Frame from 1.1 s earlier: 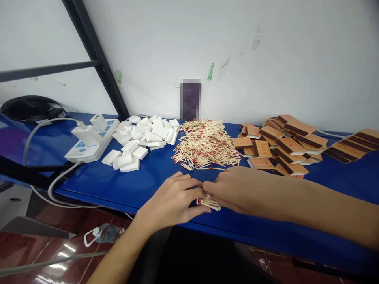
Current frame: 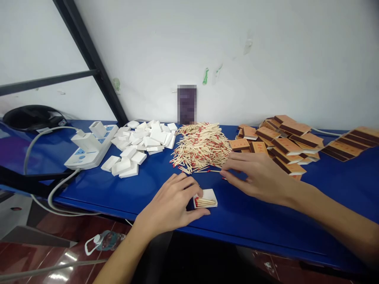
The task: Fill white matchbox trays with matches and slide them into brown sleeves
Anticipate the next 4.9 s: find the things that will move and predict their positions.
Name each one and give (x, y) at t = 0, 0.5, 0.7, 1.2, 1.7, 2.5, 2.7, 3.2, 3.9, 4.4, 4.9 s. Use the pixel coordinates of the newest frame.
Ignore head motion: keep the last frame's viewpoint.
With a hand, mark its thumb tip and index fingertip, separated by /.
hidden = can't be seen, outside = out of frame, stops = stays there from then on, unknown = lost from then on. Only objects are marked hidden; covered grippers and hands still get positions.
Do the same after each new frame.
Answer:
small bunch of red-tipped matches: hidden (219, 178) (216, 173) (212, 181) (209, 182) (208, 187) stops
left hand: (208, 213)/(200, 200) (208, 213)/(203, 201) (211, 215)/(207, 193) (213, 215)/(208, 182) (213, 212)/(208, 184) (211, 213)/(206, 179) (211, 214)/(207, 183) (208, 213)/(211, 189) (208, 217)/(211, 188) stops
right hand: (224, 171)/(226, 177) (225, 178)/(229, 182) (221, 174)/(219, 172) (217, 180)/(214, 182) (215, 181)/(211, 184) (214, 187)/(209, 189) stops

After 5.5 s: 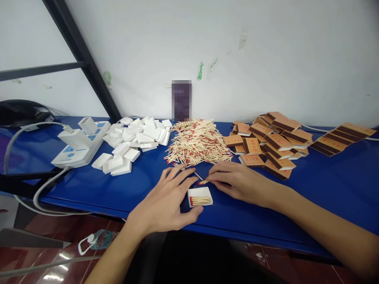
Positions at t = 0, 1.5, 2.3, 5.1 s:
left hand: (201, 208)/(202, 180) (198, 210)/(197, 190) (200, 213)/(195, 191) unknown
right hand: (213, 181)/(205, 184) (210, 181)/(201, 183) (213, 177)/(208, 180) (182, 171)/(185, 172)

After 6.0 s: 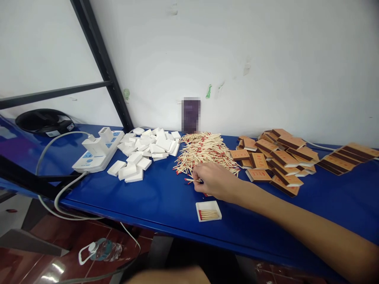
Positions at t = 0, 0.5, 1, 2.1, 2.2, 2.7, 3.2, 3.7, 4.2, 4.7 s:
red-tipped match: (191, 180) (214, 184) (214, 180) (211, 185) (210, 186) hidden hidden hidden hidden hidden
red-tipped match: hidden hidden (191, 181) (198, 185) (198, 185) (207, 182) hidden hidden hidden hidden
right hand: (200, 182)/(200, 184) (220, 186)/(221, 190) (221, 183)/(219, 185) (217, 186)/(215, 190) (216, 186)/(214, 190) (217, 188)/(215, 194) (219, 186)/(221, 188) (219, 195)/(210, 188) (216, 195)/(208, 194) (215, 196)/(207, 195)

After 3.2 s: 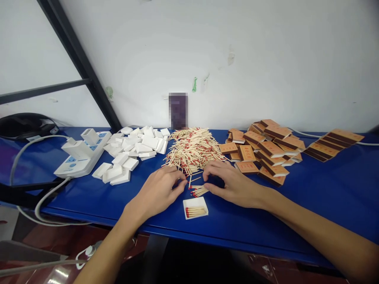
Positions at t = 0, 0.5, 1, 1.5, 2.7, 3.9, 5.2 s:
small bunch of red-tipped matches: (199, 190) (199, 190) (198, 190) (198, 190) (200, 184) (201, 185) (194, 205)
left hand: (185, 180)/(184, 183) (191, 187)/(197, 186) (188, 198)/(187, 187) (192, 217)/(190, 195) (191, 214)/(194, 210) (155, 222)/(158, 221) (194, 214)/(188, 201)
right hand: (205, 182)/(208, 184) (206, 192)/(197, 185) (203, 192)/(195, 191) (201, 193)/(194, 192) (201, 184)/(197, 186) (207, 182)/(200, 187) (200, 205)/(192, 211)

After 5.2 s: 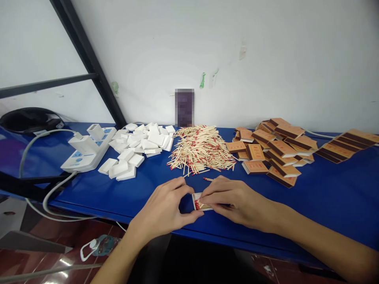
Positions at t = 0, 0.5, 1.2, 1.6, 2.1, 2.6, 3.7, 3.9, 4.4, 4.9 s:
red-tipped match: (209, 179) (209, 179) (209, 179) (209, 179) (209, 179) (211, 182) (201, 196) hidden hidden hidden
left hand: (201, 212)/(194, 198) (202, 212)/(194, 198) (201, 209)/(195, 193) (201, 211)/(203, 200) (200, 210)/(199, 202) (197, 206)/(196, 195) (198, 206)/(199, 194) (198, 205)/(199, 194) (198, 204)/(200, 195) (200, 212)/(199, 197)
right hand: (208, 203)/(200, 209) (208, 203)/(203, 206) (211, 191)/(211, 195) (212, 197)/(208, 196) (217, 181)/(213, 178) (220, 183)/(221, 186) (207, 198)/(198, 193) (207, 199)/(201, 196) (206, 197)/(204, 199) (211, 181)/(201, 177)

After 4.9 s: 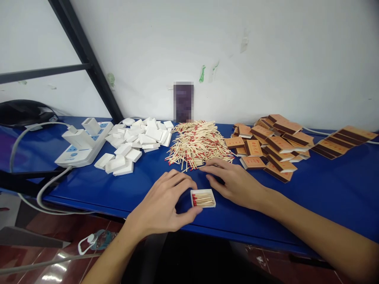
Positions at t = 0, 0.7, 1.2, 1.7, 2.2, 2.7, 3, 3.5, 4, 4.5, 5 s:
a few red-tipped matches: hidden (200, 176) (201, 178) (203, 175) (206, 176) (206, 176) (207, 177) (209, 180) (209, 182) (213, 184) (215, 185)
left hand: (197, 206)/(196, 192) (188, 186)/(193, 182) (195, 197)/(200, 186) (200, 204)/(204, 183) (200, 206)/(204, 184) (201, 205)/(202, 182) (201, 204)/(202, 180) (201, 205)/(201, 181) (200, 207)/(202, 185) (200, 206)/(201, 186) (201, 206)/(200, 180)
right hand: (208, 176)/(199, 172) (209, 178)/(200, 176) (211, 177)/(203, 178) (213, 177)/(207, 179) (217, 178)/(214, 177) (214, 177)/(211, 175) (215, 176)/(213, 179) (219, 179)/(217, 180) (219, 181)/(215, 184) (225, 185)/(221, 186) (225, 186)/(223, 186)

